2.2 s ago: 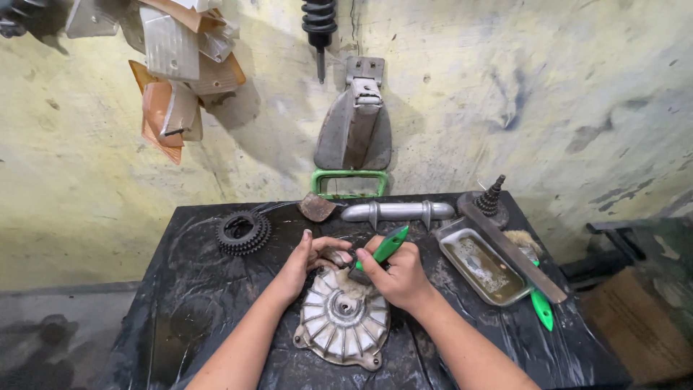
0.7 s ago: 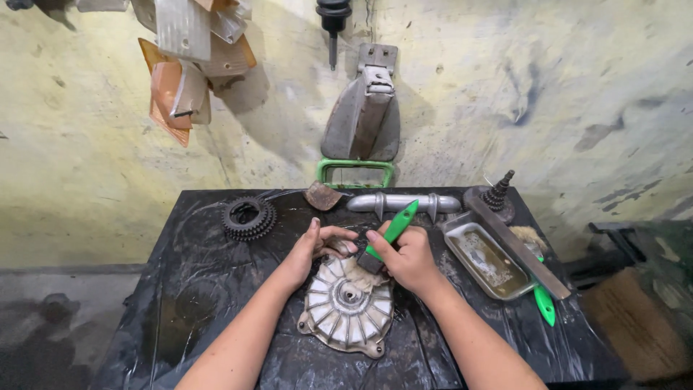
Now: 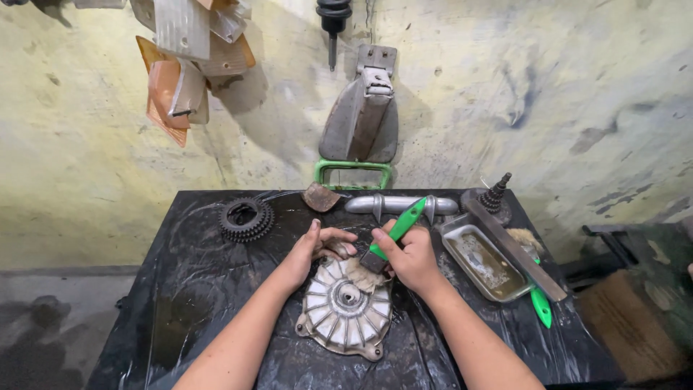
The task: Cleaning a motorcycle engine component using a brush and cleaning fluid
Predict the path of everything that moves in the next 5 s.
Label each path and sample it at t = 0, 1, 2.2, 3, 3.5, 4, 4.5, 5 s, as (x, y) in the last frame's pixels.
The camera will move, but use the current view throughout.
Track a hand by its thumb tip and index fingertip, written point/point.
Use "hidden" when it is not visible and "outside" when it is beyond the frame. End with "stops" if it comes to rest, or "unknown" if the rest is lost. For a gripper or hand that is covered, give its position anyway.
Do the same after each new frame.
green-handled paintbrush: (392, 237) (379, 239) (379, 238) (383, 240) (370, 245) (369, 251) (365, 243) (384, 241)
right hand: (376, 227)/(377, 245) (362, 241)/(363, 245) (361, 236)/(362, 233) (367, 243)/(366, 243) (351, 247)/(350, 241) (349, 258)/(349, 251) (350, 242)/(347, 235) (367, 239)/(366, 245)

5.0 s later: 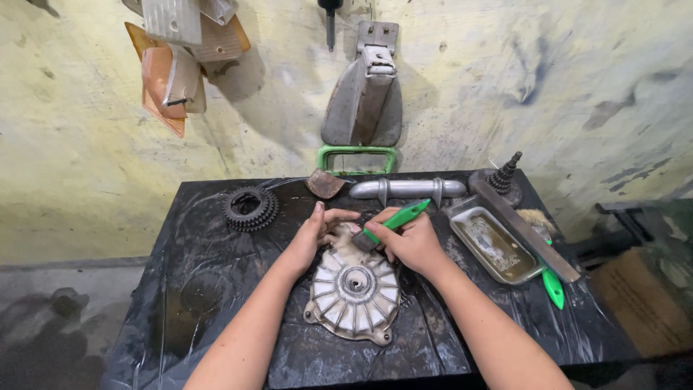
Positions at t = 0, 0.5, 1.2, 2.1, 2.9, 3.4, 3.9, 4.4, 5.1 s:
green-handled paintbrush: (388, 226) (402, 216) (402, 215) (396, 223) (399, 223) (407, 221) stops
left hand: (320, 204)/(357, 214) (323, 205)/(360, 217) (331, 210)/(358, 218) (340, 244)/(362, 220) (357, 283)/(373, 241) (357, 286)/(372, 207) (359, 269)/(358, 205) (358, 268)/(361, 220) (359, 272)/(364, 221)
right hand: (371, 225)/(370, 231) (391, 204)/(384, 203) (388, 208)/(388, 216) (382, 213)/(381, 223) (384, 215)/(388, 232) (394, 208)/(392, 224) (388, 208)/(391, 220) (396, 203)/(395, 215) (392, 206)/(392, 219)

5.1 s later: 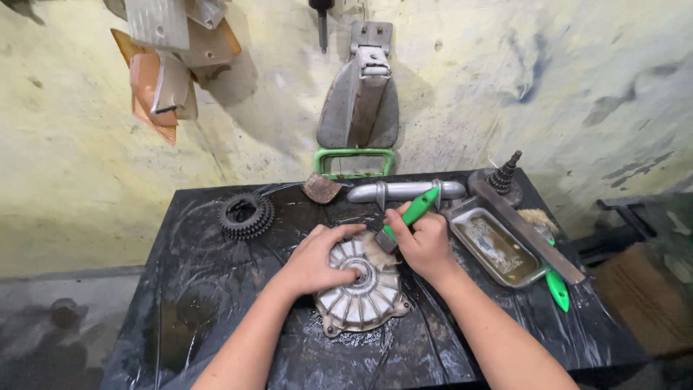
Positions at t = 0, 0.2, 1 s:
green-handled paintbrush: (404, 220) (405, 218) (385, 235)
left hand: (357, 279)/(362, 226) (358, 276)/(362, 226) (340, 241)/(358, 228)
right hand: (390, 211)/(390, 224) (392, 206)/(393, 221) (371, 231)/(368, 241)

